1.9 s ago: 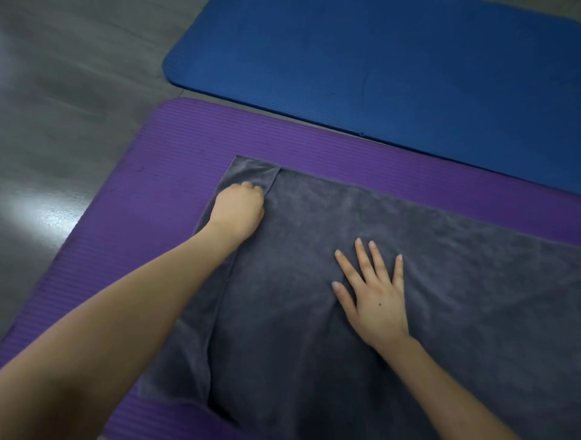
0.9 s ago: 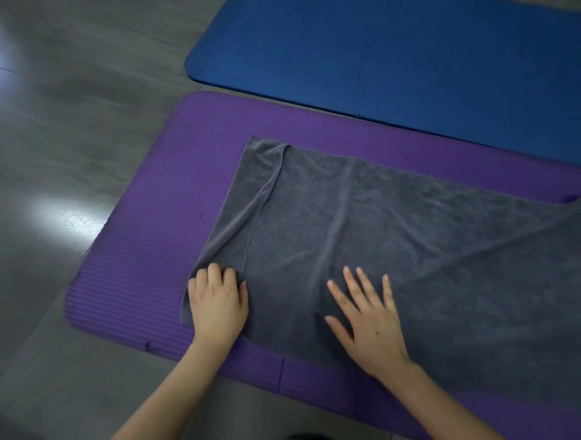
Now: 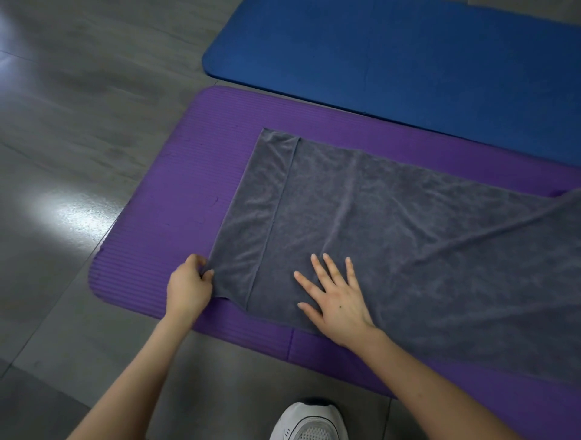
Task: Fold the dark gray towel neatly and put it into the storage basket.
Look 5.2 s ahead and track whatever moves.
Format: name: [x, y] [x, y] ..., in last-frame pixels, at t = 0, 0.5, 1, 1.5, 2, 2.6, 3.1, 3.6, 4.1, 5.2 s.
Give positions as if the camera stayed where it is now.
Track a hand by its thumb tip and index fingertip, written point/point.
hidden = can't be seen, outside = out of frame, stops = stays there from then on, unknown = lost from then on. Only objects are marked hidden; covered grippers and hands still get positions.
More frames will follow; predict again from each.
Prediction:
dark gray towel: [463, 272] [437, 269] [401, 282] [433, 281] [475, 273] [481, 279] [490, 286] [458, 282] [431, 279] [376, 265]
left hand: [207, 270]/[203, 267] [187, 264]/[185, 255] [425, 253]/[440, 245] [563, 295]/[576, 279] outside outside outside [546, 335]/[546, 352] [530, 349]/[536, 354] [264, 280]/[263, 283]
right hand: [301, 301]/[302, 278] [264, 302]/[266, 275] [564, 333]/[564, 320] outside outside outside outside [580, 338]/[577, 340] [550, 221]/[553, 203] [375, 89]/[371, 90]

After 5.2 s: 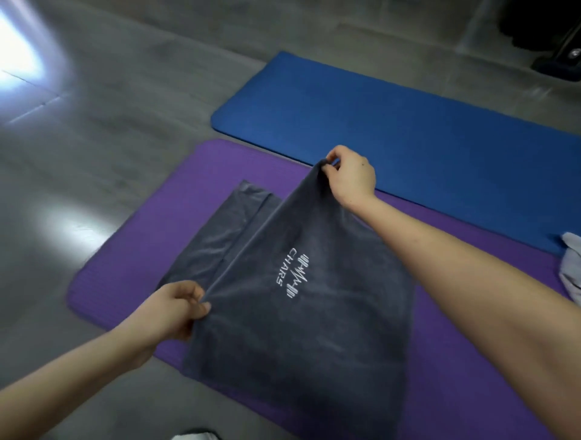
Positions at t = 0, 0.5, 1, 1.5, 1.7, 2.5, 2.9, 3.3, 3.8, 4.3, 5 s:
dark gray towel: [309, 308] [254, 283] [264, 281] [269, 272] [284, 270] [454, 95] [452, 177] [402, 291] [380, 341] [376, 311] [378, 308]
left hand: [208, 309]/[203, 310] [155, 277]/[151, 278] [161, 282]/[154, 279] [171, 258]/[159, 260] [188, 244]/[181, 238] outside [327, 120]/[332, 111] [289, 300]/[292, 293] [291, 308]/[297, 301] [327, 231]/[328, 230] [319, 287]/[311, 281]
right hand: [327, 162]/[326, 163] [254, 164]/[257, 165] [241, 186]/[250, 178] [286, 166]/[290, 167] [348, 162]/[340, 161] outside outside [522, 405]/[528, 404] [502, 396]/[506, 396] [486, 305]/[487, 307] [440, 361]/[444, 347]

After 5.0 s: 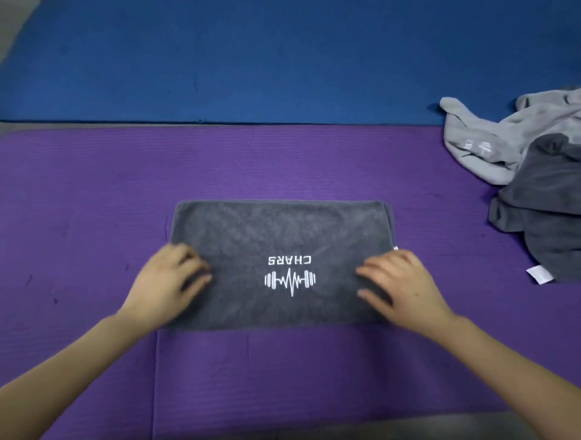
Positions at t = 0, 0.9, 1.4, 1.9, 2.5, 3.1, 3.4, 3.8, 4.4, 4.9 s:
dark gray towel: [284, 263] [295, 280] [296, 261] [301, 263] [321, 274] [325, 267] [324, 262] [307, 245] [294, 237] [323, 287]
left hand: [209, 273]/[202, 268] [172, 269]/[177, 259] [196, 230]/[181, 218] [204, 236]/[196, 244] [301, 270]/[321, 256] [352, 369]/[351, 332] [358, 350]/[348, 314] [294, 255]/[284, 249] [318, 308]/[301, 255] [334, 363]/[335, 298]
right hand: [359, 287]/[361, 269] [406, 277]/[405, 274] [383, 240]/[384, 228] [387, 271]/[397, 270] [369, 329]/[387, 328] [380, 316]/[378, 326] [374, 380]/[359, 307] [328, 248]/[323, 235] [327, 295]/[310, 251] [371, 356]/[339, 301]

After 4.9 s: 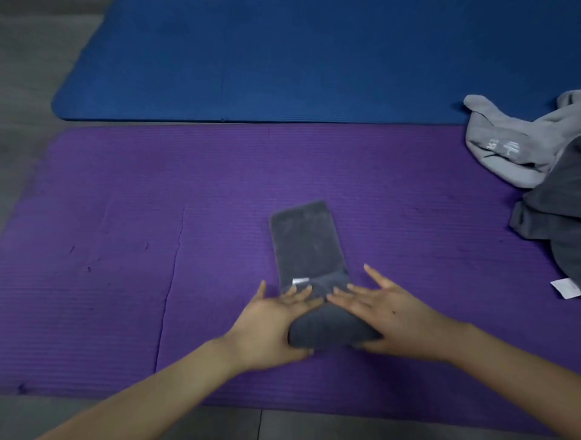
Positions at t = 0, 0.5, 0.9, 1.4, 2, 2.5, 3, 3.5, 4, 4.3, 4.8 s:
dark gray towel: [315, 277] [315, 261] [313, 256] [309, 249] [308, 240] hidden hidden hidden hidden hidden outside
left hand: [315, 348]/[326, 289] [294, 250]/[269, 219] [291, 254]/[281, 225] [298, 257]/[294, 223] [295, 252]/[289, 214] unknown
right hand: [357, 350]/[330, 292] [320, 223]/[325, 221] [327, 251]/[330, 220] [322, 268]/[328, 226] [321, 262]/[325, 216] unknown

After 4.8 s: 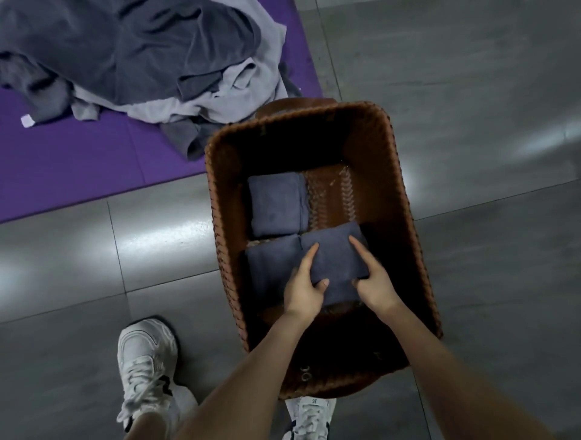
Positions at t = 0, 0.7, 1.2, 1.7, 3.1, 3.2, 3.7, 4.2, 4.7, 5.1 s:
dark gray towel: [334, 264] [326, 264] [319, 260] [319, 260] hidden hidden hidden hidden hidden hidden
dark gray towel: [123, 45] [123, 45] [123, 45] [123, 45] [148, 48] [137, 44] outside outside outside outside
left hand: [325, 279]/[313, 243] [309, 273]/[303, 243] [282, 277]/[261, 241] unknown
right hand: [352, 281]/[349, 243] [343, 274]/[341, 240] [318, 292]/[329, 251] outside outside/[12, 30] outside outside outside outside outside

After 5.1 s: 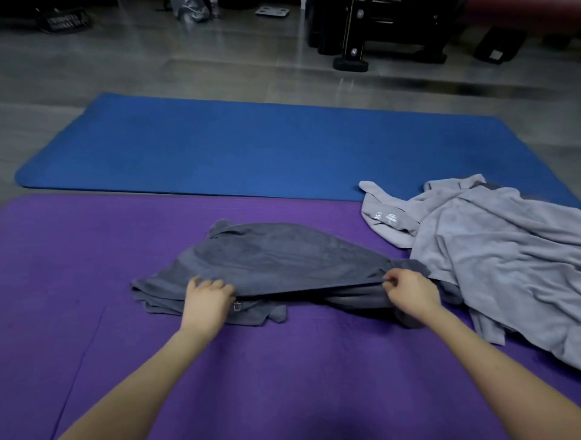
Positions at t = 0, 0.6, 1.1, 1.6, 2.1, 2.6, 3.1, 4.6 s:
dark gray towel: [290, 269] [287, 234] [259, 167] [254, 74] [279, 235] [295, 333] [294, 326] [281, 335]
left hand: [225, 316]/[224, 310] [215, 164]/[213, 163] [179, 79]/[179, 84] outside [192, 254]/[195, 256] [233, 350]/[234, 346] [349, 241]/[338, 240] [319, 286]/[335, 276]
right hand: [388, 280]/[382, 279] [427, 222]/[416, 215] [415, 125]/[404, 118] [409, 35]/[393, 32] [384, 264]/[381, 266] [393, 343]/[382, 344] [399, 291]/[401, 296] [403, 397]/[406, 364]

